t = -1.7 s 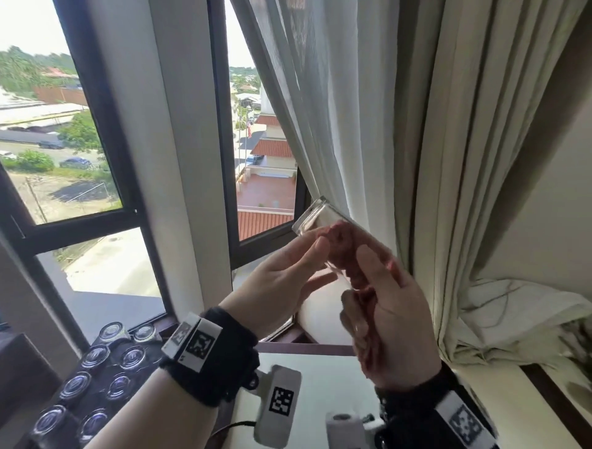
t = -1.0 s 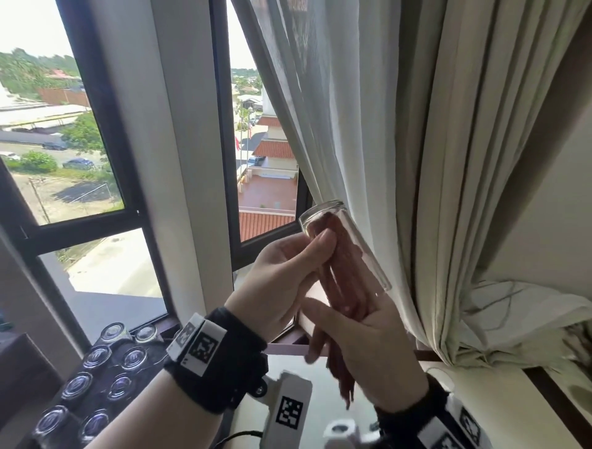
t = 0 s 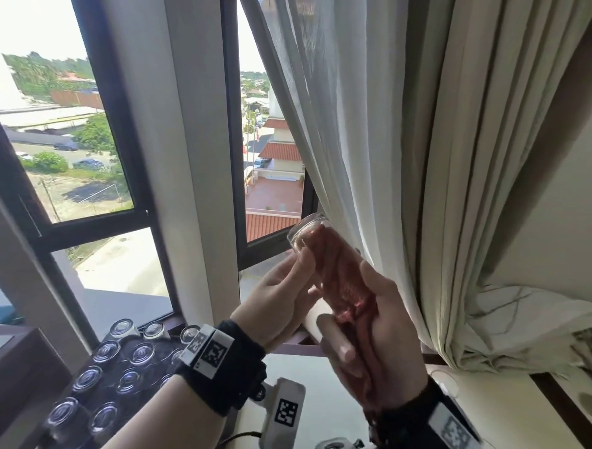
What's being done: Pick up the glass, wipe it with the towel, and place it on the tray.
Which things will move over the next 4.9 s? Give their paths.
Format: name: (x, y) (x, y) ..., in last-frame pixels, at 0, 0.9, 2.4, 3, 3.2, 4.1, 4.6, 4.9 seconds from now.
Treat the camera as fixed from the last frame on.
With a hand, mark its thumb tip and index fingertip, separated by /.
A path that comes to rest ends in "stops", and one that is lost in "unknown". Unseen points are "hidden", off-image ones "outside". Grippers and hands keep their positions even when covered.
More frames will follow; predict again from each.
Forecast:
clear drinking glass: (329, 261) (283, 275) (220, 348) (228, 340) stops
clear drinking glass: hidden hidden outside outside outside outside (469, 365) (403, 316)
red towel: (348, 292) (282, 314) (326, 391) (356, 420) (399, 447) outside (442, 370) (415, 274)
left hand: (320, 247)/(334, 251) (276, 263)/(281, 276) (228, 357)/(214, 341) (240, 346)/(218, 336) (277, 358)/(256, 343) outside (428, 357)/(376, 292) (398, 295)/(365, 268)
right hand: (359, 261)/(313, 254) (252, 336)/(259, 273) (326, 401)/(323, 379) (367, 416)/(362, 411) (413, 441)/(407, 444) outside (438, 364)/(433, 343) (406, 271)/(414, 273)

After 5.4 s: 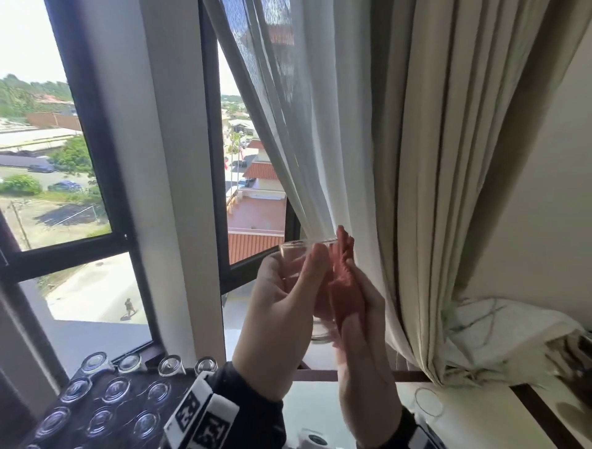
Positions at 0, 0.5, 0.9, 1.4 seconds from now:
clear drinking glass: (312, 289) (327, 291) (325, 285) (323, 293)
red towel: (342, 285) (348, 284) (345, 292) (348, 296)
left hand: (319, 260)/(318, 259) (319, 247)/(334, 273) (321, 239)/(328, 260) (344, 255)/(327, 279)
right hand: (344, 306)/(346, 260) (357, 302)/(359, 257) (352, 316)/(365, 270) (357, 315)/(356, 271)

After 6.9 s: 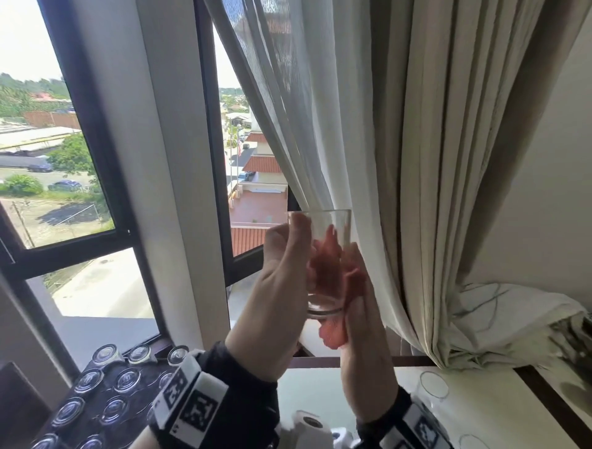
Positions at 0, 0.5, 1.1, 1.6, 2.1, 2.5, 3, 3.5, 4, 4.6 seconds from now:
clear drinking glass: (321, 263) (315, 258) (333, 277) (342, 273) (332, 279) (326, 261) (330, 260) (327, 270) (334, 268) (353, 280)
red towel: (337, 285) (335, 296) (351, 274) (359, 271) (356, 269) (343, 272) (348, 267) (353, 273) (352, 272) (371, 248)
left hand: (299, 216)/(317, 231) (352, 226)/(315, 239) (323, 237)/(326, 243) (335, 235)/(338, 241) (352, 256)/(327, 256) (314, 216)/(324, 236) (314, 223)/(322, 231) (354, 237)/(350, 251) (326, 233)/(331, 234) (341, 238)/(351, 244)
right hand: (354, 281)/(333, 254) (340, 303)/(343, 258) (368, 269)/(349, 235) (373, 268)/(354, 233) (372, 278)/(359, 236) (357, 280)/(352, 233) (363, 271)/(361, 229) (365, 275)/(357, 235) (364, 273)/(351, 238) (394, 246)/(366, 212)

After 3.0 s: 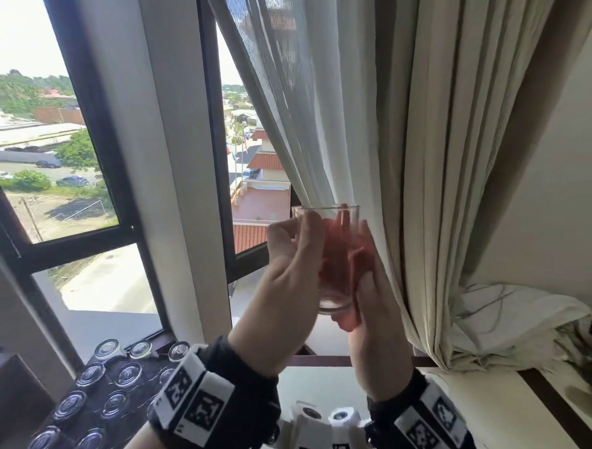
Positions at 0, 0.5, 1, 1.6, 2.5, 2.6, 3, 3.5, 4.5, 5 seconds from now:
clear drinking glass: (327, 259) (324, 269) (332, 267) (351, 280) (344, 264) (349, 270) (338, 256) (337, 258) (341, 252) (341, 260)
red towel: (346, 267) (351, 272) (350, 272) (370, 247) (359, 276) (369, 255) (359, 271) (359, 286) (361, 267) (363, 285)
left hand: (311, 221)/(321, 229) (352, 236)/(349, 251) (323, 232)/(330, 233) (338, 237)/(350, 243) (326, 223)/(345, 234) (345, 233)/(353, 246) (317, 212)/(341, 227) (372, 226)/(346, 248) (329, 210)/(333, 224) (372, 229)/(340, 247)
right hand: (362, 271)/(360, 228) (363, 275)/(356, 234) (363, 273)/(350, 236) (393, 246)/(366, 211) (368, 285)/(373, 238) (382, 260)/(387, 216) (375, 278)/(370, 233) (372, 284)/(358, 243) (381, 270)/(375, 226) (377, 289)/(370, 241)

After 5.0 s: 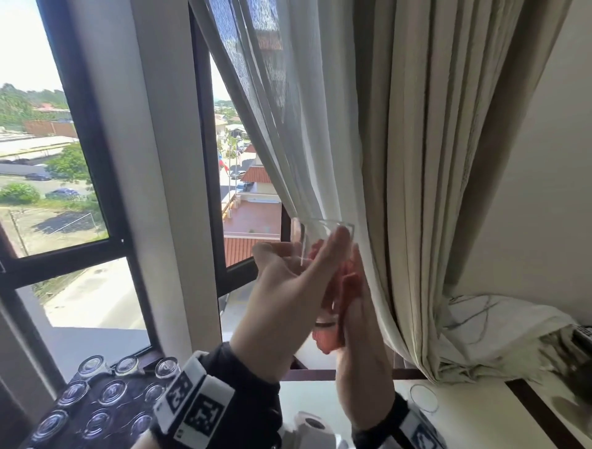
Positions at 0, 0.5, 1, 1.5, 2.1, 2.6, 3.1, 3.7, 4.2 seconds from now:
clear drinking glass: (321, 271) (323, 271) (317, 268) (316, 269) (325, 276) (324, 283) (324, 282) (332, 287) (329, 289)
red towel: (339, 294) (341, 285) (336, 286) (334, 299) (341, 272) (341, 285) (345, 285) (354, 262) (349, 264)
left hand: (347, 242)/(321, 259) (315, 223)/(325, 249) (305, 222)/(321, 247) (351, 244)/(315, 250) (314, 244)/(321, 247) (307, 248)/(322, 254) (351, 259)/(322, 262) (316, 245)/(334, 250) (310, 239)/(353, 257)
right hand: (352, 298)/(347, 253) (353, 291)/(342, 250) (350, 290)/(343, 249) (344, 293)/(338, 256) (356, 262)/(340, 234) (347, 282)/(334, 248) (351, 283)/(344, 245) (367, 258)/(350, 223) (359, 265)/(364, 218)

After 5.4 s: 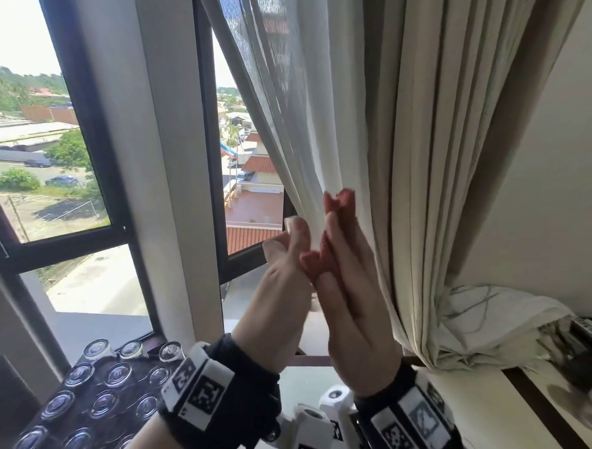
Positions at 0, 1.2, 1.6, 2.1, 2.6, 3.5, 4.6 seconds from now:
clear drinking glass: (313, 259) (319, 259) (310, 242) (310, 240) (318, 248) (309, 239) (320, 241)
red towel: (328, 248) (336, 269) (329, 256) (335, 268) (335, 260) (330, 239) (338, 260)
left hand: (306, 213)/(326, 231) (303, 221)/(324, 236) (293, 203)/(314, 218) (340, 202)/(309, 217) (301, 203)/(324, 224) (312, 187)/(311, 222) (297, 194)/(326, 220)
right hand: (326, 269)/(331, 215) (341, 282)/(346, 239) (332, 278)/(339, 233) (341, 291)/(344, 240) (334, 284)/(344, 231) (332, 264)/(336, 212) (351, 270)/(341, 231)

